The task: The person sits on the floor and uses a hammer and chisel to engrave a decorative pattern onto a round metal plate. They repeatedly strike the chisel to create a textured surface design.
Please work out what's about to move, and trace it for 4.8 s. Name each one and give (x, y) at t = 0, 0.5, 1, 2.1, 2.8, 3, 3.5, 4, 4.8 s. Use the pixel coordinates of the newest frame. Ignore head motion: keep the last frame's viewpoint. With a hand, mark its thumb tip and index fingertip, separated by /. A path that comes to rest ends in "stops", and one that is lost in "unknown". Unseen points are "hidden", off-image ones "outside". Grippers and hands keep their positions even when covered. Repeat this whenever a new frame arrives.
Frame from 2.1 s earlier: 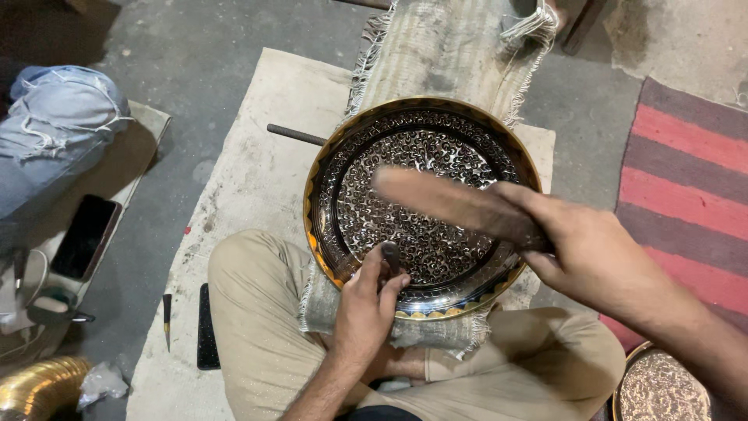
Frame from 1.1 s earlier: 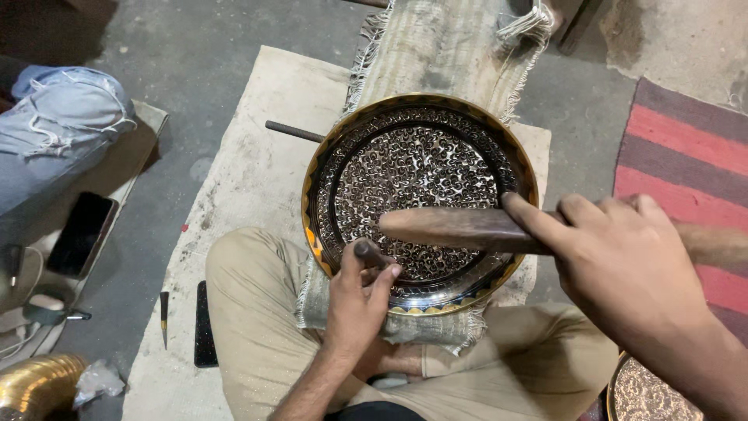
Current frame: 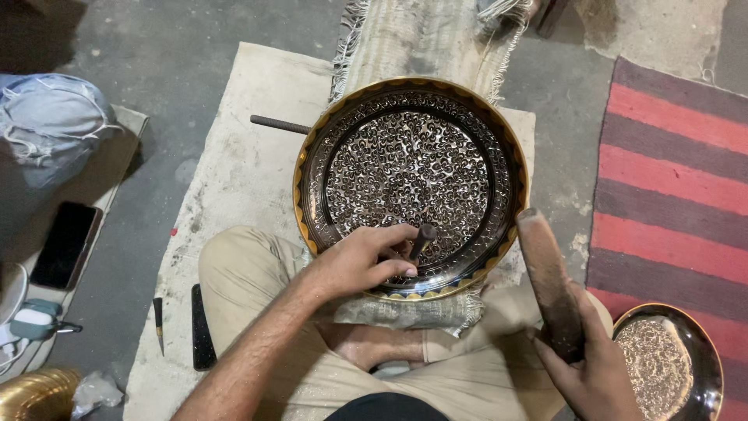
wooden mallet stick: (561, 322) (537, 308) (531, 324) (516, 309) (524, 316) (545, 322) (530, 297) (487, 263) (489, 204)
metal chisel: (422, 241) (430, 248) (434, 257) (428, 259) (435, 260) (438, 264) (396, 234) (347, 241) (355, 247)
left hand: (412, 270)/(419, 240) (415, 277)/(427, 242) (419, 283)/(436, 251) (416, 281)/(433, 252) (416, 283)/(433, 254) (419, 282)/(437, 255) (394, 264)/(396, 237) (370, 261)/(350, 237) (378, 258)/(353, 227)
right hand: (535, 342)/(564, 281) (523, 331)/(541, 282) (527, 350)/(544, 290) (518, 337)/(538, 286) (524, 347)/(543, 285) (532, 348)/(560, 290) (511, 316)/(541, 267) (473, 296)/(500, 243) (498, 220)/(471, 164)

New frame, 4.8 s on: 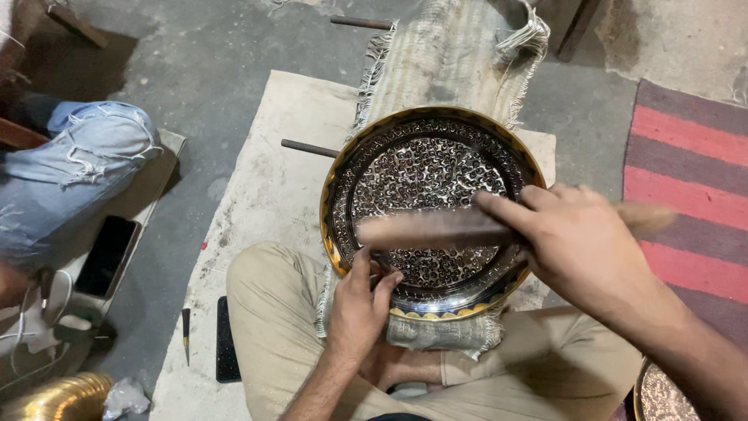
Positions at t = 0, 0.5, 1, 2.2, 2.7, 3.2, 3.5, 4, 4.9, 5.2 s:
wooden mallet stick: (508, 226) (480, 225) (492, 231) (483, 229) (503, 237) (565, 343) (525, 380) (544, 386) (535, 399) (560, 414)
metal chisel: (374, 264) (379, 258) (381, 257) (375, 280) (371, 297) (403, 268) (443, 306) (449, 307) stops
left hand: (397, 276)/(373, 245) (395, 276)/(375, 248) (394, 276)/(375, 244) (396, 291)/(376, 274) (395, 301)/(375, 297) (411, 296)/(405, 263) (422, 319)/(448, 298) (423, 322)/(448, 299) stops
right hand: (517, 242)/(490, 185) (509, 265)/(466, 193) (510, 254)/(471, 194) (521, 253)/(479, 194) (507, 260)/(453, 206) (536, 385)/(557, 329) (498, 416)/(520, 383) (497, 404)/(543, 359) (515, 414)/(561, 379) (518, 415)/(564, 381)

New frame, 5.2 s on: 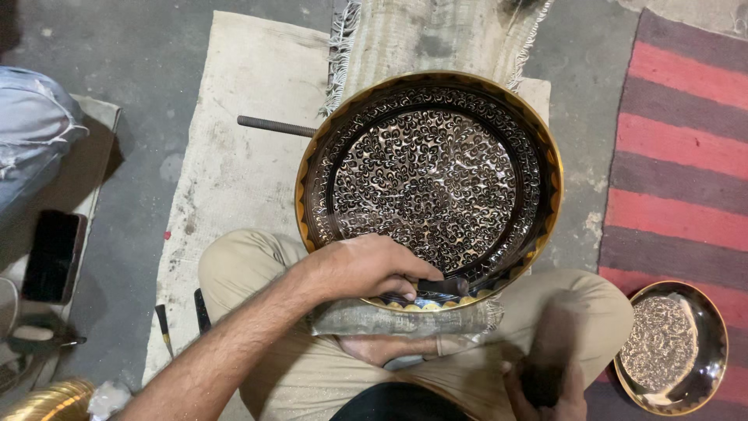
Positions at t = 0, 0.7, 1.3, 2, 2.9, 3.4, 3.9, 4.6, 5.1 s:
wooden mallet stick: (547, 363) (556, 368) (513, 342) (539, 358) (524, 355) (540, 353) (511, 345) (516, 266) (528, 223)
metal chisel: (443, 287) (441, 289) (443, 288) (445, 288) (443, 291) (438, 286) (437, 284) (378, 270) (383, 268)
left hand: (417, 299)/(442, 279) (415, 299)/(441, 280) (419, 303)/(447, 278) (419, 301)/(446, 279) (416, 302)/(444, 282) (412, 295)/(438, 277) (409, 294)/(431, 276) (393, 276)/(375, 254) (400, 277)/(379, 252)
right hand: (508, 366)/(551, 332) (508, 374)/(550, 342) (498, 377)/(532, 325) (503, 374)/(533, 326) (514, 363)/(542, 332) (514, 371)/(545, 338) (510, 370)/(525, 323) (531, 291)/(518, 233) (553, 245)/(514, 185)

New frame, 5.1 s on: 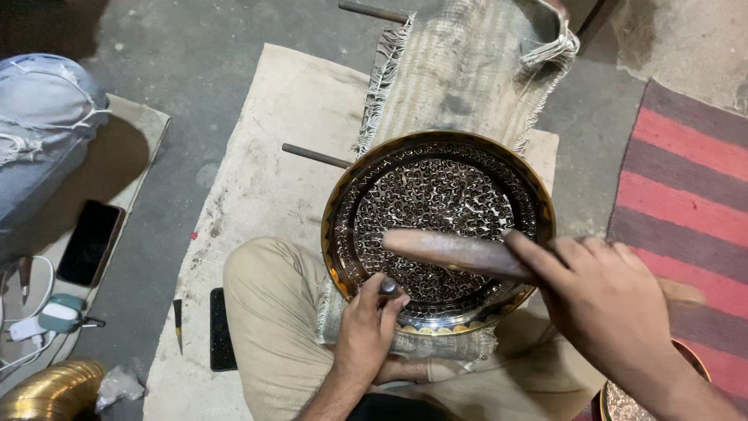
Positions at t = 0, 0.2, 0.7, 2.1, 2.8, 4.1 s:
wooden mallet stick: (526, 264) (503, 257) (480, 268) (527, 266) (511, 246) (493, 259)
right hand: (548, 287)/(516, 229) (526, 290)/(499, 226) (521, 292)/(478, 228) (539, 283)/(488, 227) (526, 275)/(513, 212) (532, 279)/(495, 223)

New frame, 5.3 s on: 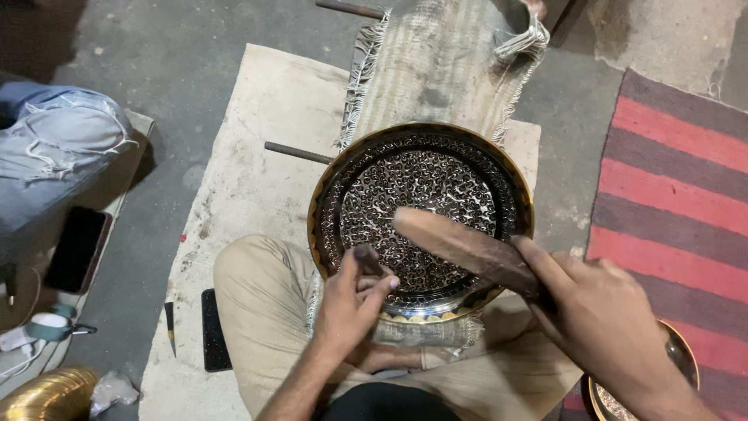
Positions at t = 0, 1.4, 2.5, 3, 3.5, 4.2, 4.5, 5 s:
wooden mallet stick: (508, 267) (514, 349) (508, 357) (507, 357) (491, 338) (489, 346) (521, 357) (533, 368)
metal chisel: (369, 261) (435, 289) (437, 293) (434, 283) (429, 287) (430, 292) (434, 291) (436, 294)
left hand: (393, 277)/(378, 257) (414, 303)/(435, 281) (412, 304)/(435, 288) (416, 303)/(433, 277) (414, 305)/(433, 280) (414, 305)/(434, 283) stops
right hand: (534, 298)/(524, 235) (487, 368)/(513, 329) (500, 384)/(532, 346) (500, 384)/(527, 346) (491, 367)/(521, 336) (491, 375)/(514, 338) (490, 376)/(521, 337) (498, 373)/(532, 355)

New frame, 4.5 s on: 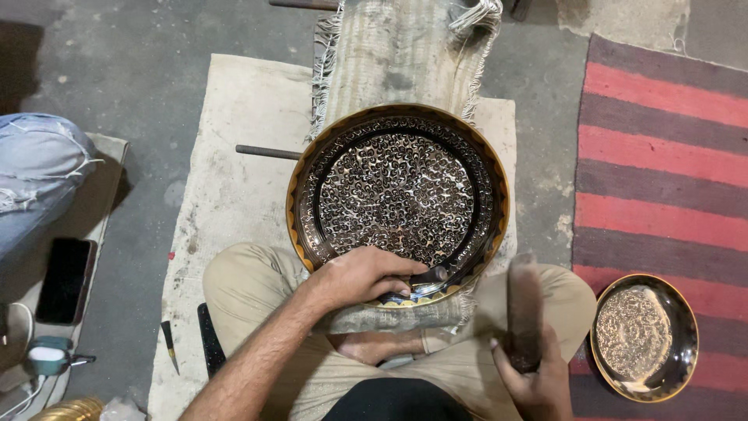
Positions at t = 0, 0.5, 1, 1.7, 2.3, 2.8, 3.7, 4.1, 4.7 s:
wooden mallet stick: (524, 330) (536, 339) (510, 331) (496, 326) (509, 334) (502, 338) (496, 330) (501, 242) (474, 247)
metal chisel: (429, 276) (430, 279) (432, 284) (431, 282) (435, 283) (428, 287) (428, 285) (353, 251) (361, 261)
left hand: (410, 292)/(429, 269) (412, 292)/(430, 271) (415, 299)/(431, 275) (416, 295)/(432, 272) (413, 297)/(434, 278) (412, 297)/(434, 278) (415, 294)/(434, 275) (371, 275)/(362, 245) (374, 272)/(354, 247)
right hand: (496, 353)/(522, 311) (503, 349)/(534, 326) (508, 357)/(527, 315) (500, 349)/(522, 316) (502, 351)/(536, 318) (505, 356)/(532, 328) (507, 351)/(525, 315) (485, 271)/(514, 235) (489, 276)/(482, 219)

